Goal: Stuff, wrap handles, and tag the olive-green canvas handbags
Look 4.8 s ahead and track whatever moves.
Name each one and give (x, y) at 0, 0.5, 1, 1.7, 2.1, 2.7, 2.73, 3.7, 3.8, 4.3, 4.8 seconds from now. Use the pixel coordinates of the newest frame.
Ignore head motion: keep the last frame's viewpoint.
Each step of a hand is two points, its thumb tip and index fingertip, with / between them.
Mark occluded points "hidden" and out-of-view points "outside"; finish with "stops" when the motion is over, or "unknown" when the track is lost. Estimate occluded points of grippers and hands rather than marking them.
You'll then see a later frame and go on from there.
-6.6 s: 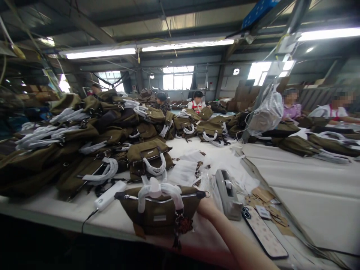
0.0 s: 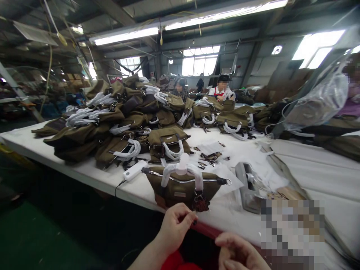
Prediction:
left hand: (195, 212)/(197, 222) (184, 208)/(185, 201) (192, 209)/(192, 209) (192, 209)/(191, 206) (192, 208)/(196, 202) (192, 210)/(197, 204) (192, 210)/(197, 204) (197, 210)/(199, 210) (197, 207)/(200, 212) (197, 204)/(199, 205) (196, 204)/(199, 206)

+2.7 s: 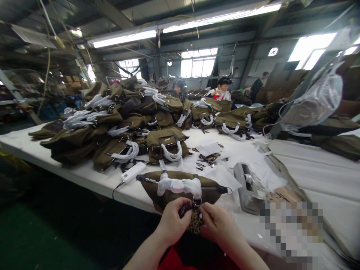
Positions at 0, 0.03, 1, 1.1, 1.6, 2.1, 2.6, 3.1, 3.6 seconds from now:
left hand: (189, 212)/(194, 205) (189, 212)/(194, 206) (195, 211)/(197, 211) (195, 209)/(198, 213) (194, 206)/(196, 207) (193, 206)/(196, 208) (192, 206)/(195, 211) (182, 203)/(187, 206) (185, 191)/(184, 199)
right hand: (201, 209)/(204, 221) (201, 210)/(204, 221) (197, 204)/(197, 215) (196, 204)/(197, 216) (199, 204)/(198, 211) (201, 206)/(197, 211) (200, 207)/(197, 213) (198, 199)/(199, 209) (199, 199)/(199, 208)

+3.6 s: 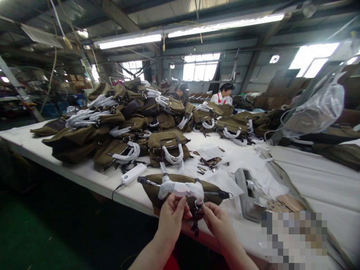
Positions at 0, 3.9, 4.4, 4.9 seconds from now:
left hand: (187, 196)/(186, 204) (212, 212)/(204, 216) unknown
right hand: (201, 204)/(201, 214) (211, 212)/(205, 208) (211, 210)/(204, 208) (211, 197)/(205, 191)

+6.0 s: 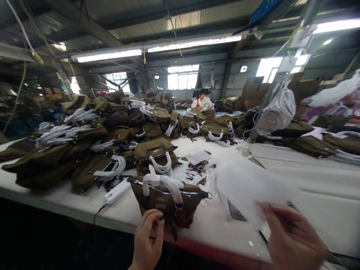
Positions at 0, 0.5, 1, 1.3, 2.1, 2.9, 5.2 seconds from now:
white wrapping paper sheet: (250, 187) (172, 250) (132, 246) (143, 254) (164, 243) (178, 240) (173, 218)
left hand: (161, 223)/(163, 216) (155, 266)/(170, 242) (128, 239)/(133, 236) (139, 246)/(143, 242) (170, 210)/(179, 216) (181, 215)/(181, 209) (181, 233)/(179, 216)
right hand: (258, 206)/(263, 202) (194, 248)/(197, 255) (170, 225)/(186, 206) (184, 223)/(183, 209) (182, 225)/(184, 219) (199, 220)/(203, 223) (174, 212)/(179, 224)

